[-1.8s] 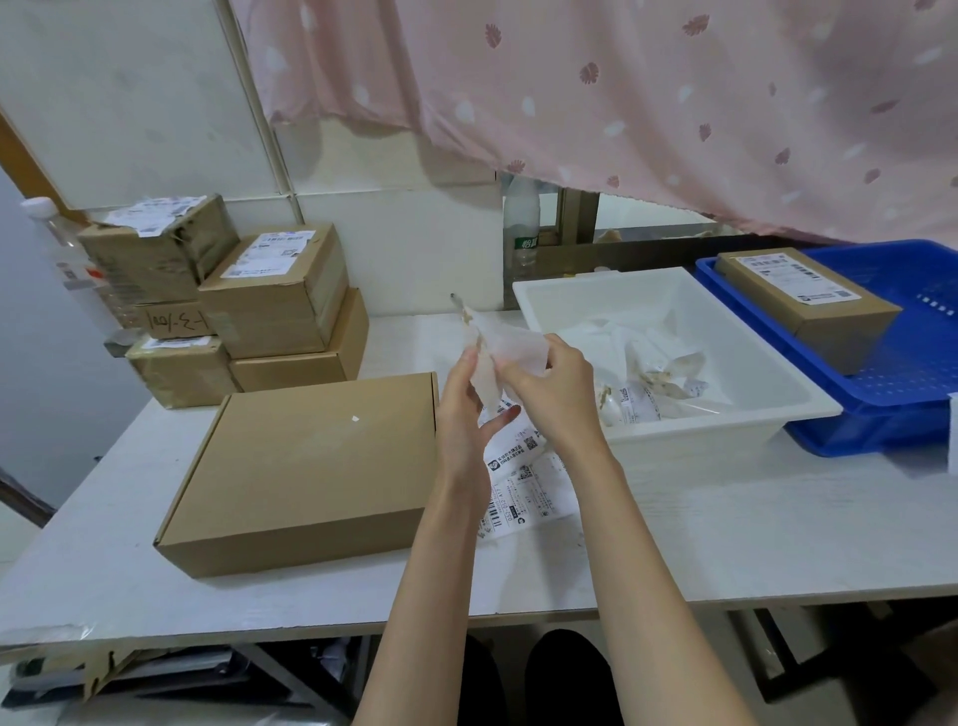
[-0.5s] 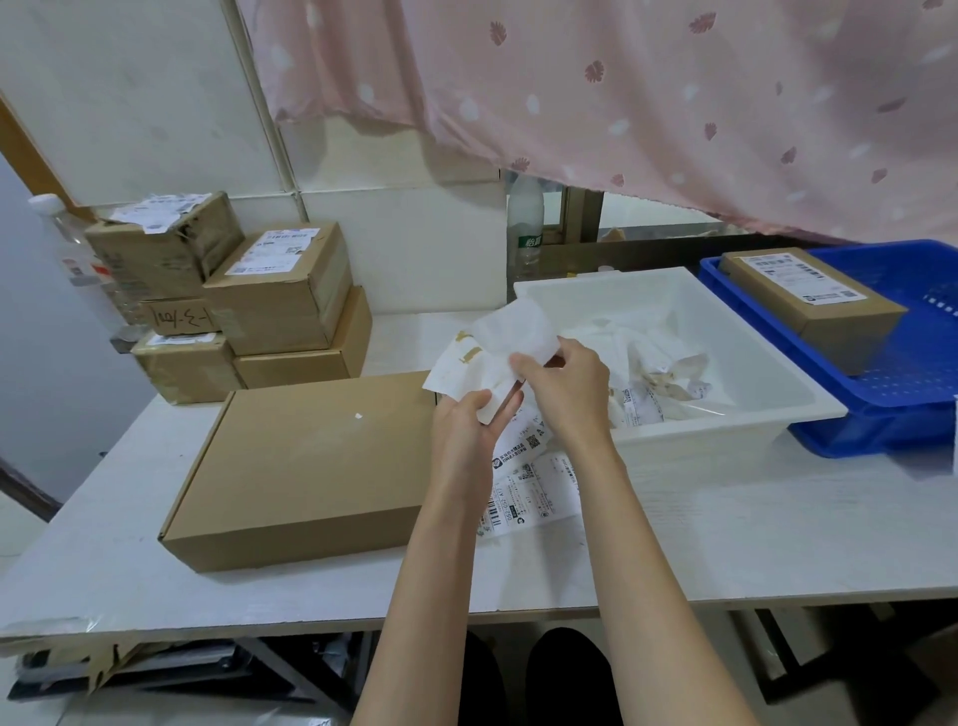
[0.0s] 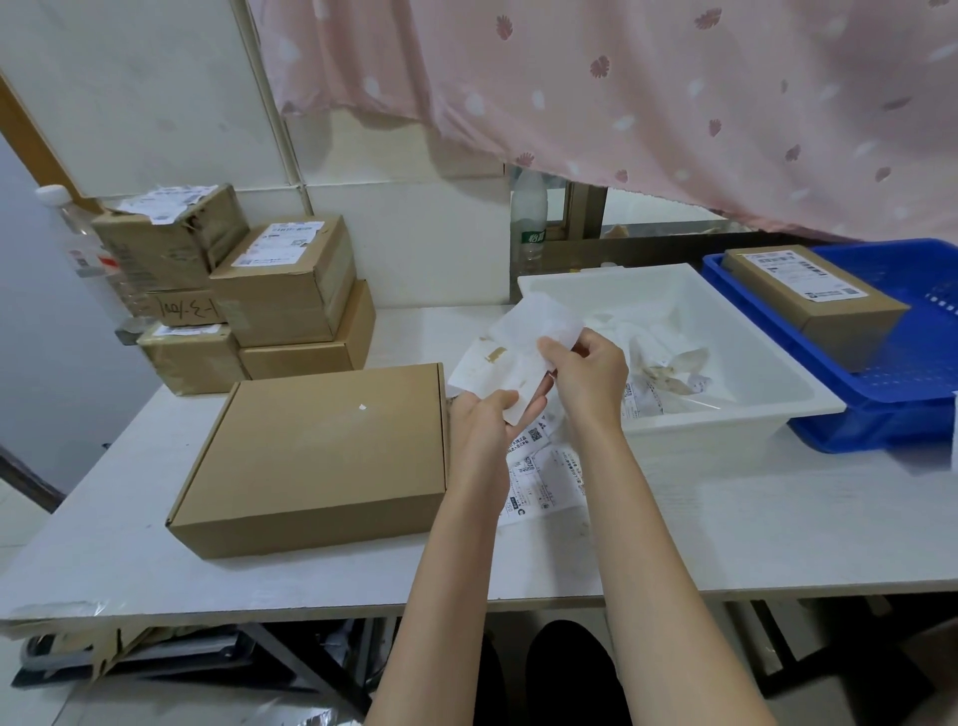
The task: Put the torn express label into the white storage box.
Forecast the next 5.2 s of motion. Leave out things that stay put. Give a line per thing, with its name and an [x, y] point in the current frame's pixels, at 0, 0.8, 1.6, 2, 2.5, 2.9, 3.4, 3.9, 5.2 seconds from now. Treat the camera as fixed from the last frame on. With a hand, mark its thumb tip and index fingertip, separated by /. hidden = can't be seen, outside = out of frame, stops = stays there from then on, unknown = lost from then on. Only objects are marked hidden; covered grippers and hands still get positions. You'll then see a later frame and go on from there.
white express label: [491, 370] [481, 367] [500, 365] [503, 364] [498, 365] [465, 350] [465, 352] [512, 325] [489, 366]
translucent label backing paper: [542, 323] [536, 328] [577, 328] [576, 328] [582, 326] [550, 303] [546, 297] [554, 299] hidden
left hand: [519, 402]/[511, 382] [499, 345]/[508, 356] [504, 371]/[526, 357] [508, 370]/[527, 362] [502, 371]/[520, 359] [464, 359]/[491, 355] [468, 361]/[491, 352] [534, 369]/[514, 337] [491, 363]/[490, 347]
right hand: [545, 343]/[548, 357] [500, 340]/[524, 346] [554, 332]/[575, 339] [552, 337]/[574, 343] [555, 335]/[573, 341] [521, 310]/[539, 355] [507, 334]/[524, 328] [542, 322]/[549, 355] [505, 361]/[485, 324]

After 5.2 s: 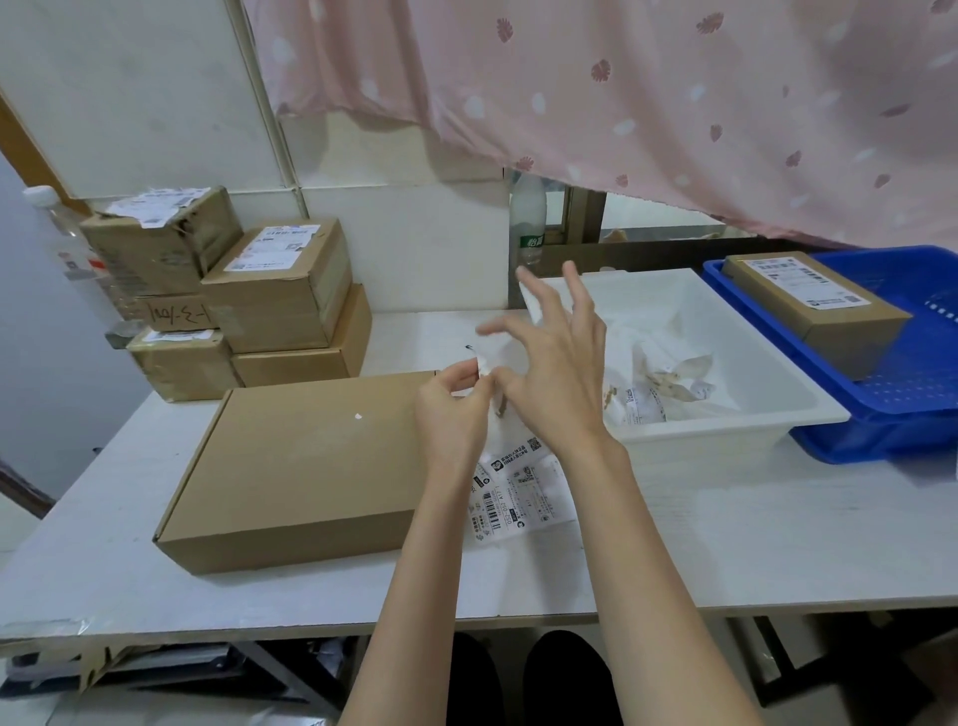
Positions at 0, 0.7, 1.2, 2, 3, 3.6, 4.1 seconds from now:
white express label: [488, 374] [506, 422] [504, 428] [506, 417] [508, 393] stops
translucent label backing paper: hidden [524, 376] [530, 370] [532, 363] [524, 363] [519, 344] [521, 349]
left hand: [490, 371]/[489, 356] [492, 399]/[500, 364] [492, 405]/[498, 364] [489, 393]/[505, 351] [495, 373]/[486, 382] [487, 371]/[485, 377] [488, 373]/[499, 364]
right hand: [505, 369]/[484, 332] [522, 349]/[522, 356] [495, 361]/[503, 359] [509, 339]/[519, 352] [522, 344]/[521, 359] [516, 339]/[525, 360] [539, 331]/[542, 357]

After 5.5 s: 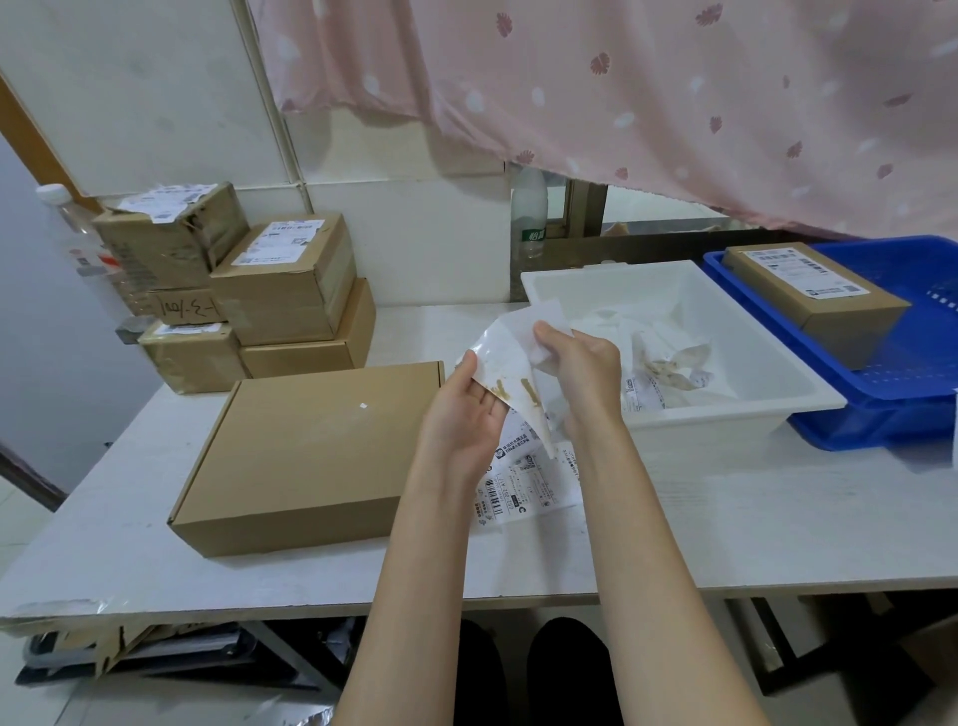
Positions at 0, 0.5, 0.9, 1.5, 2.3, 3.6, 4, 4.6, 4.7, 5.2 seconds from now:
white express label: [510, 377] [503, 397] [498, 392] [505, 389] [503, 392] [487, 383] [489, 389] [497, 386] [495, 385] [469, 370]
translucent label backing paper: [536, 325] [522, 328] [517, 327] [541, 334] [524, 347] [523, 334] [530, 333] [539, 335] [540, 337] [540, 349]
left hand: [482, 355]/[499, 349] [475, 348]/[509, 345] [471, 345]/[502, 350] [480, 363]/[505, 360] [486, 349]/[508, 352] [459, 358]/[489, 351] [463, 359]/[493, 351] [470, 350]/[509, 334] [464, 354]/[502, 328] [429, 344]/[483, 328]
right hand: [536, 327]/[531, 343] [501, 337]/[530, 355] [496, 335]/[531, 362] [518, 332]/[520, 348] [518, 322]/[525, 340] [497, 334]/[502, 339] [508, 341]/[508, 338] [520, 333]/[515, 335] [536, 327]/[526, 334] [519, 302]/[516, 314]

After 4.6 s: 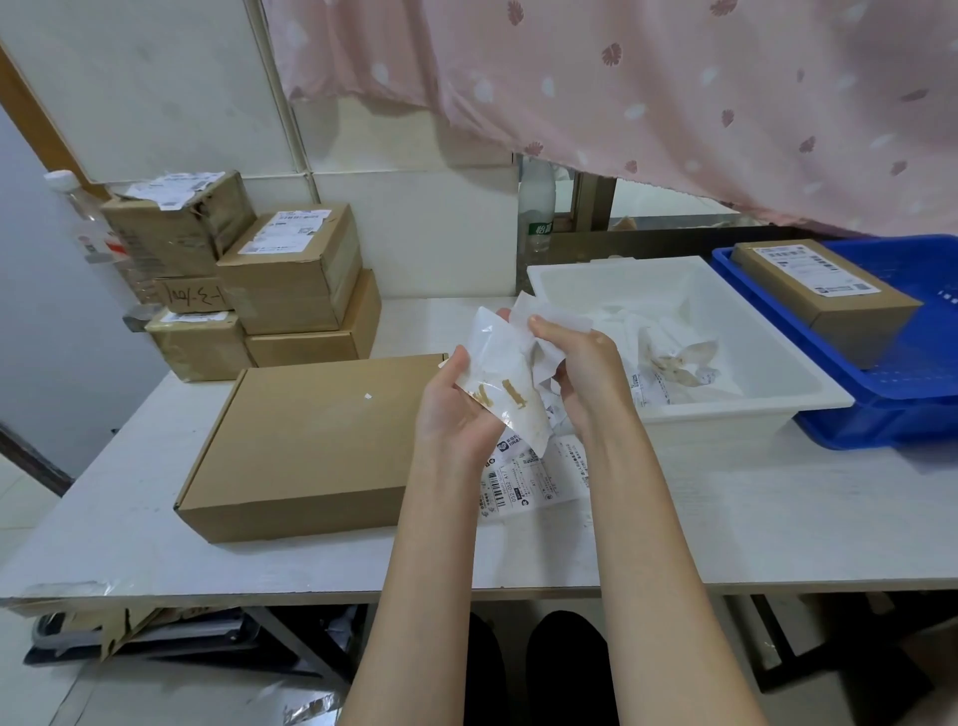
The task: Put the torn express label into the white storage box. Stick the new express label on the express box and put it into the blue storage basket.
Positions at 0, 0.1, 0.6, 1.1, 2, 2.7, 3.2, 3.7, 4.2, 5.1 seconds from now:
white express label: [501, 379] [500, 377] [474, 362] [492, 364] [517, 379] [494, 369] [422, 334] [382, 337] [370, 304] [326, 375]
left hand: [476, 342]/[515, 326] [470, 345]/[507, 320] [434, 335]/[488, 321] [446, 344]/[504, 324] [484, 348]/[509, 348] [457, 329]/[483, 342] [396, 337]/[394, 351] [385, 373]/[385, 337] [308, 303]/[367, 339] [261, 409]/[277, 382]
right hand: [526, 326]/[520, 327] [542, 320]/[532, 327] [526, 294]/[522, 307] [532, 326]/[536, 332] [618, 329]/[676, 323] [522, 374]/[534, 371] [457, 332]/[470, 342] [419, 320]/[418, 323] [412, 331]/[412, 328] [346, 403]/[359, 393]

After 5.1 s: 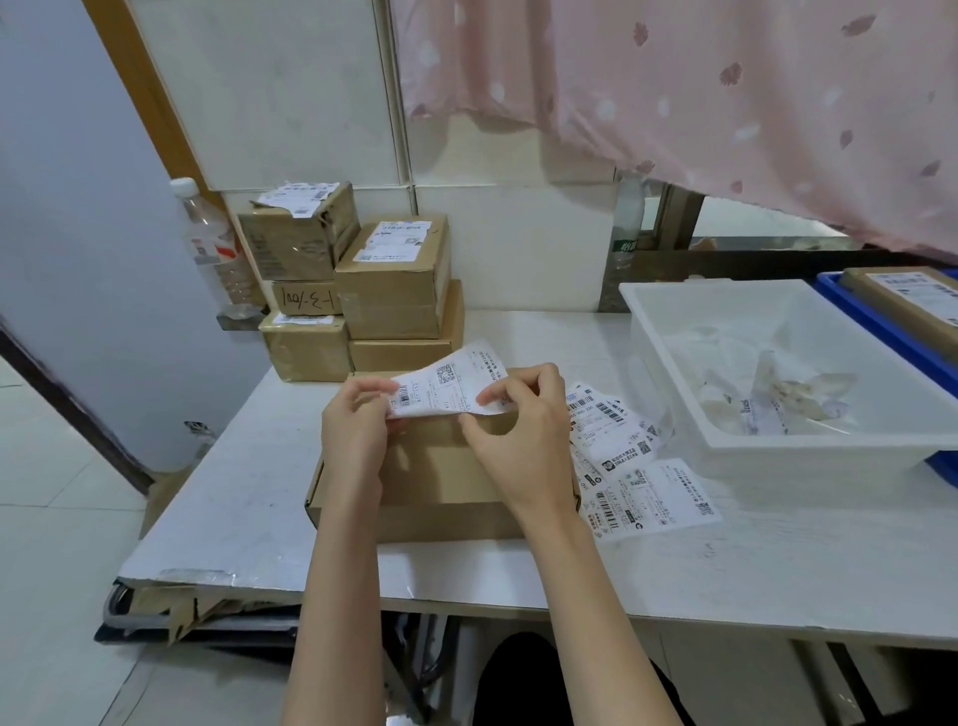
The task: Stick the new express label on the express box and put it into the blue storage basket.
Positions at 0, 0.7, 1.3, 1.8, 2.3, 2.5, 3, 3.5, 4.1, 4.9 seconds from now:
white express label: [446, 383] [449, 417] [459, 414] [454, 425] [451, 420] [464, 390] [862, 266] outside outside outside
wide flat cardboard box: [437, 449] [437, 449] [437, 449] [437, 449] [443, 444] [450, 420] [816, 305] outside outside outside
left hand: [379, 413]/[399, 388] [411, 418]/[419, 383] [410, 418]/[415, 395] [404, 419]/[379, 395] [382, 426]/[338, 471] [378, 389]/[327, 442] [708, 257]/[617, 299] outside/[947, 262] outside outside
right hand: [466, 413]/[481, 403] [460, 439]/[476, 426] [422, 419]/[412, 392] [510, 415]/[520, 370] [483, 423]/[553, 397] [500, 393]/[567, 386] [855, 280]/[916, 292] outside outside outside

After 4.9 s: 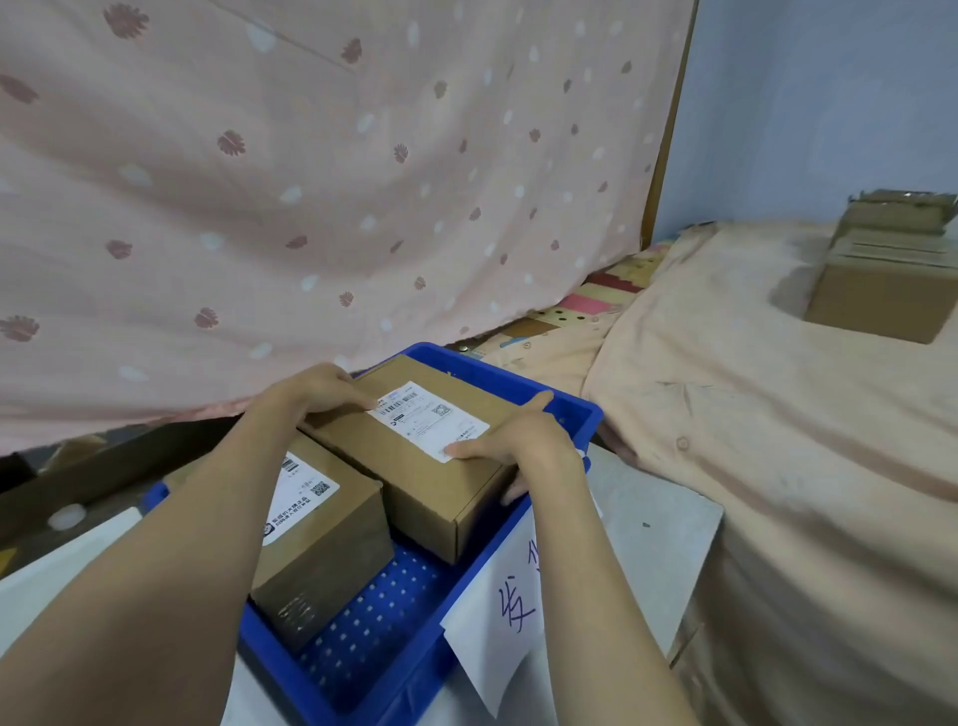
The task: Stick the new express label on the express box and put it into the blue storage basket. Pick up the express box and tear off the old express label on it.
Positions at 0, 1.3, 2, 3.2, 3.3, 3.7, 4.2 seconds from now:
white express label: [427, 421] [377, 533] hidden hidden hidden hidden hidden
wide flat cardboard box: [424, 443] [394, 559] hidden hidden hidden hidden hidden
left hand: [376, 404]/[361, 401] outside unknown
right hand: [447, 453]/[549, 396] outside unknown

